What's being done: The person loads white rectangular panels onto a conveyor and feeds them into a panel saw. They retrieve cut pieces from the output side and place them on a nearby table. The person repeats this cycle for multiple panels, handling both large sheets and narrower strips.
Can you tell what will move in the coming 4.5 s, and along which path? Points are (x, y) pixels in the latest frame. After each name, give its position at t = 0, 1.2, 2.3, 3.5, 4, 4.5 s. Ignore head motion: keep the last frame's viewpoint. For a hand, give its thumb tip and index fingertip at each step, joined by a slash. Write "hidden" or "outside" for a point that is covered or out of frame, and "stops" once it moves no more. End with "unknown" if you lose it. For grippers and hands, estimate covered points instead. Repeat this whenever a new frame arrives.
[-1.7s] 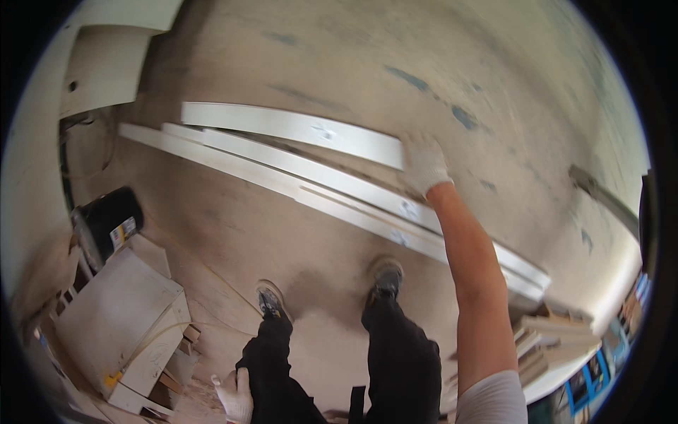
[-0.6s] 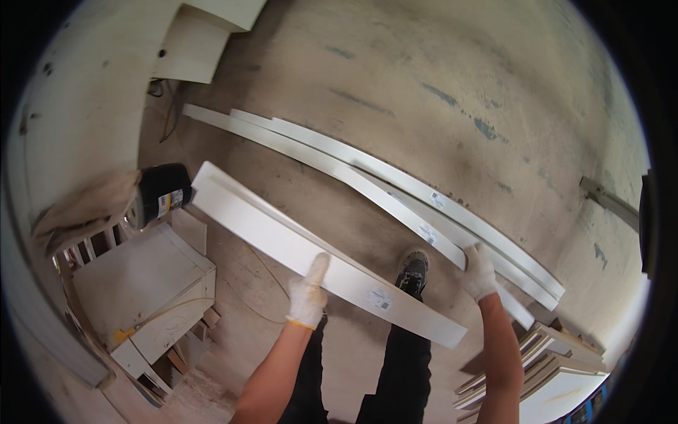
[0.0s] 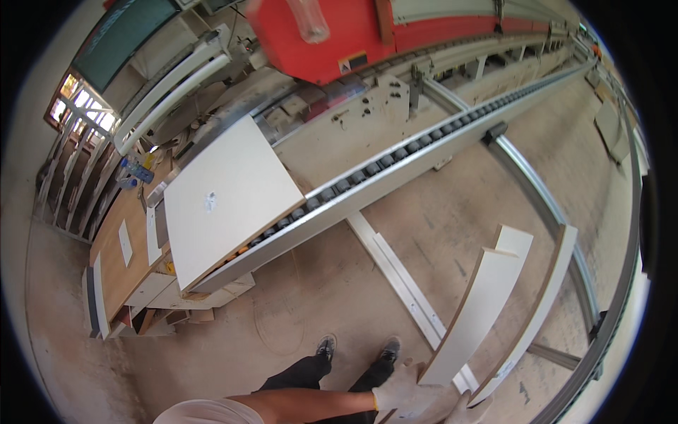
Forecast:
wide white strip: (502, 273) (304, 137) (301, 174) stops
wide white strip: (471, 313) (321, 171) (325, 159) (352, 170) (341, 170) (337, 167)
narrow white strip: (535, 323) (374, 186) (367, 176) (400, 182) (383, 186) (370, 182)
left hand: (436, 386)/(431, 372) (353, 200)/(364, 218) (316, 181)/(309, 168) (335, 161)/(330, 153) (340, 164)/(334, 138) (341, 162)/(335, 131)
right hand: (468, 388)/(485, 387) (379, 287)/(407, 245) (357, 267)/(386, 238) (425, 257)/(440, 225) (405, 256)/(422, 215) (400, 212)/(417, 195)

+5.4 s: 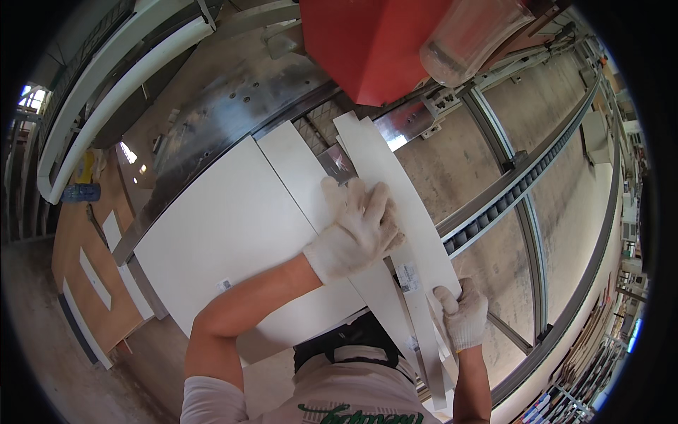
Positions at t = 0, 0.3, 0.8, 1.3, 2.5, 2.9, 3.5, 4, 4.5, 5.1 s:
wide white strip: (355, 270) (355, 270) (358, 267) (350, 260) (349, 245) (348, 245) (353, 246) (355, 244) (354, 243) (362, 238)
wide white strip: (411, 217) (418, 219) (408, 226) (405, 220) (395, 203) (387, 192) (396, 206) (392, 198) (388, 194) (394, 202)
narrow white strip: (403, 265) (394, 250) (390, 251) (385, 250) (380, 232) (373, 226) (375, 229) (374, 224) (375, 228) (380, 225)
left hand: (386, 233)/(383, 215) (382, 231)/(381, 210) (362, 218)/(359, 212) (358, 208)/(362, 188) (359, 184)/(341, 166) (354, 176)/(332, 163) (343, 173)/(332, 167) (347, 166)/(336, 154) (345, 158)/(336, 155) (344, 154)/(339, 145)
right hand: (437, 287)/(451, 292) (442, 283)/(456, 290) (433, 274)/(441, 275) (397, 252)/(403, 214) (387, 227)/(384, 215) (375, 211)/(375, 201) (356, 214)/(387, 155) (366, 238)/(413, 171) (360, 228)/(411, 168) (361, 224)/(412, 159)

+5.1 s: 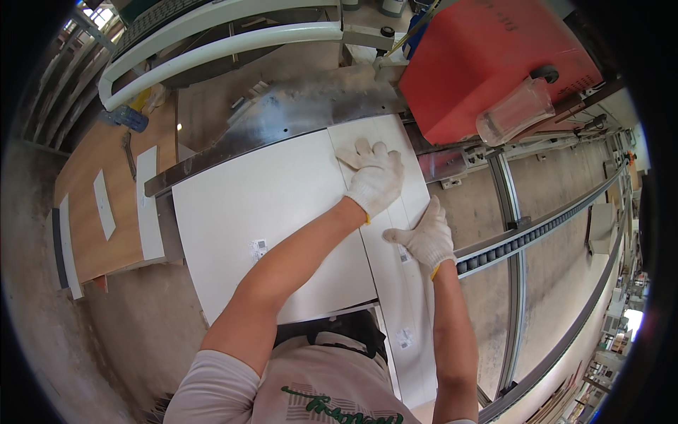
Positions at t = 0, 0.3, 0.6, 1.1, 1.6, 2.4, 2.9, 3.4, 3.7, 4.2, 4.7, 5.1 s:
large white panel: (275, 225) (275, 225) (275, 228) (274, 225) (277, 221) (363, 205) (432, 210) (468, 211) (490, 182) hidden hidden hidden
wide white strip: (379, 252) (380, 252) (387, 252) (384, 258) (388, 260) (459, 228) (502, 220) (533, 224) hidden hidden hidden hidden
wide white strip: (418, 228) (416, 229) (420, 231) (419, 232) (424, 229) (491, 207) (528, 212) (555, 230) hidden hidden hidden hidden
narrow white strip: (402, 244) (401, 240) (404, 242) (403, 242) (407, 240) (479, 214) (520, 214) (547, 228) hidden hidden hidden hidden
left hand: (391, 177)/(388, 169) (271, 208)/(258, 205) (203, 272)/(206, 278) (201, 269)/(206, 264) (204, 271)/(209, 266) (277, 244)/(275, 239) (351, 230)/(347, 231) (425, 210)/(414, 217) (463, 176)/(445, 179) (412, 334)/(416, 314) (315, 407)/(318, 403) (199, 337)/(196, 335)
right hand: (388, 238)/(441, 198) (388, 236)/(439, 198) (392, 237)/(441, 201) (393, 241)/(443, 203) (397, 241)/(446, 204) (467, 208)/(495, 177) (507, 203)/(522, 181) (531, 197)/(542, 195) (526, 273)/(534, 262) (370, 378)/(383, 375) (378, 365)/(387, 361) (372, 352)/(381, 348)

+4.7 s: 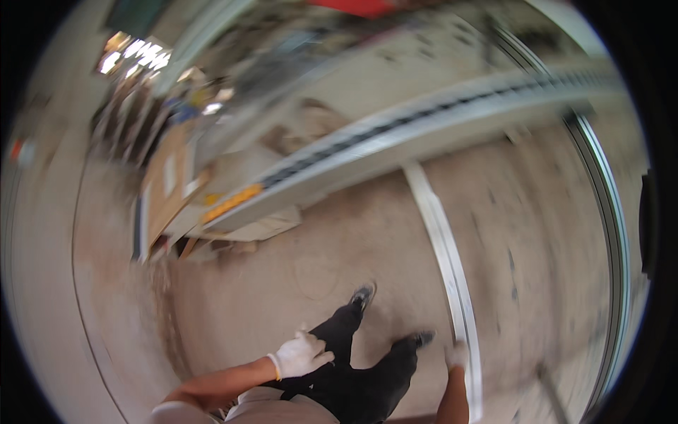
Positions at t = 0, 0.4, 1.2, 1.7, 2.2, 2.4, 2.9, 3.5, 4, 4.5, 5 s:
medium white panel: (144, 225) (144, 225) (144, 225) (147, 231) (147, 244) (150, 243) (169, 257) (227, 186) (241, 189) hidden hidden
left hand: (320, 362)/(326, 357) (225, 260)/(226, 263) (168, 259)/(178, 264) (167, 253)/(174, 253) (170, 282)/(172, 277) (174, 278)/(181, 276) (203, 259)/(215, 263) (235, 206)/(249, 218) (215, 222)/(226, 227) (325, 279)/(317, 286) (379, 299)/(381, 296)
right hand: (443, 345)/(456, 342) (433, 322)/(447, 318) (255, 263)/(264, 250) (187, 260)/(193, 253) (170, 247)/(182, 252) (175, 254)/(189, 260) (221, 303)/(244, 312) (290, 211)/(320, 231) (285, 207)/(310, 211) (451, 325)/(460, 322) (452, 314)/(456, 311)

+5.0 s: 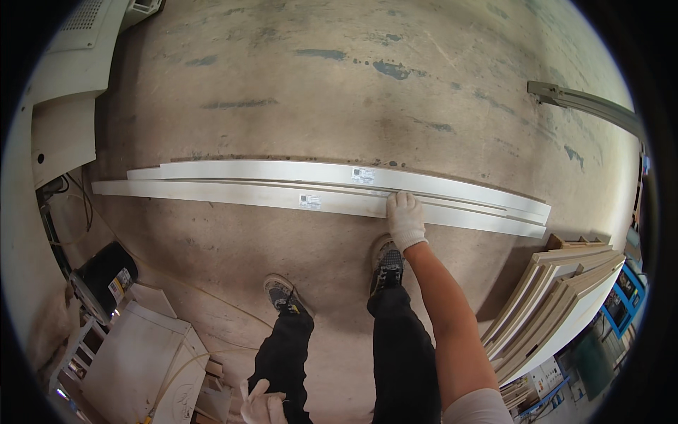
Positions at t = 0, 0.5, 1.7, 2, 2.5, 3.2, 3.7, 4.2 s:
long white strip: (366, 176) (363, 172) (355, 170) (357, 165) (369, 176) (384, 172) (356, 297) outside
long white strip: (312, 200) (299, 211) stops
left hand: (273, 397)/(271, 387) (276, 390)/(274, 380) (298, 390)/(303, 390) (298, 390)/(301, 389) (284, 388)/(288, 384) (272, 376)/(270, 369) (188, 231)/(227, 226) (253, 349)/(270, 324)
right hand: (392, 209)/(392, 198) (408, 189)/(404, 162) (405, 190)/(399, 162) (407, 188)/(400, 160) (397, 183)/(395, 174) (398, 175)/(394, 167) (362, 324)/(365, 311) outside

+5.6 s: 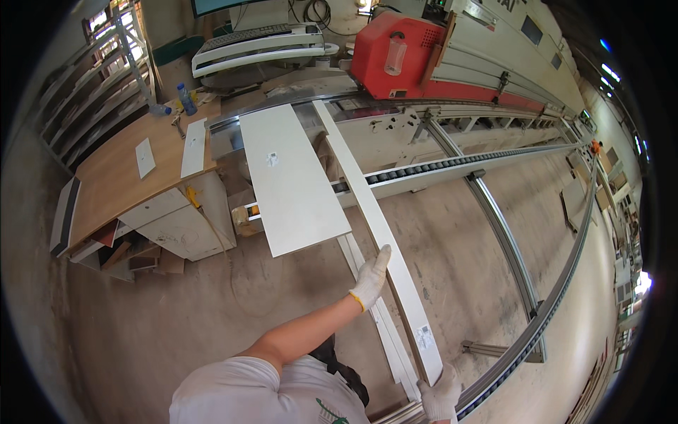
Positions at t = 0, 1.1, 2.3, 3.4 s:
long white strip: (408, 297) (419, 290) (398, 280) (408, 256)
long narrow white strip: hidden (389, 270) (368, 287) (384, 290)
long white strip: hidden (414, 288) (373, 239) (368, 255)
left hand: (384, 249)/(387, 258) (365, 212)/(372, 224) (390, 255)/(379, 248) (367, 284)/(365, 278)
right hand: (420, 383)/(439, 366) (443, 355)/(457, 343) (430, 292)/(439, 283) (409, 342)/(426, 323)

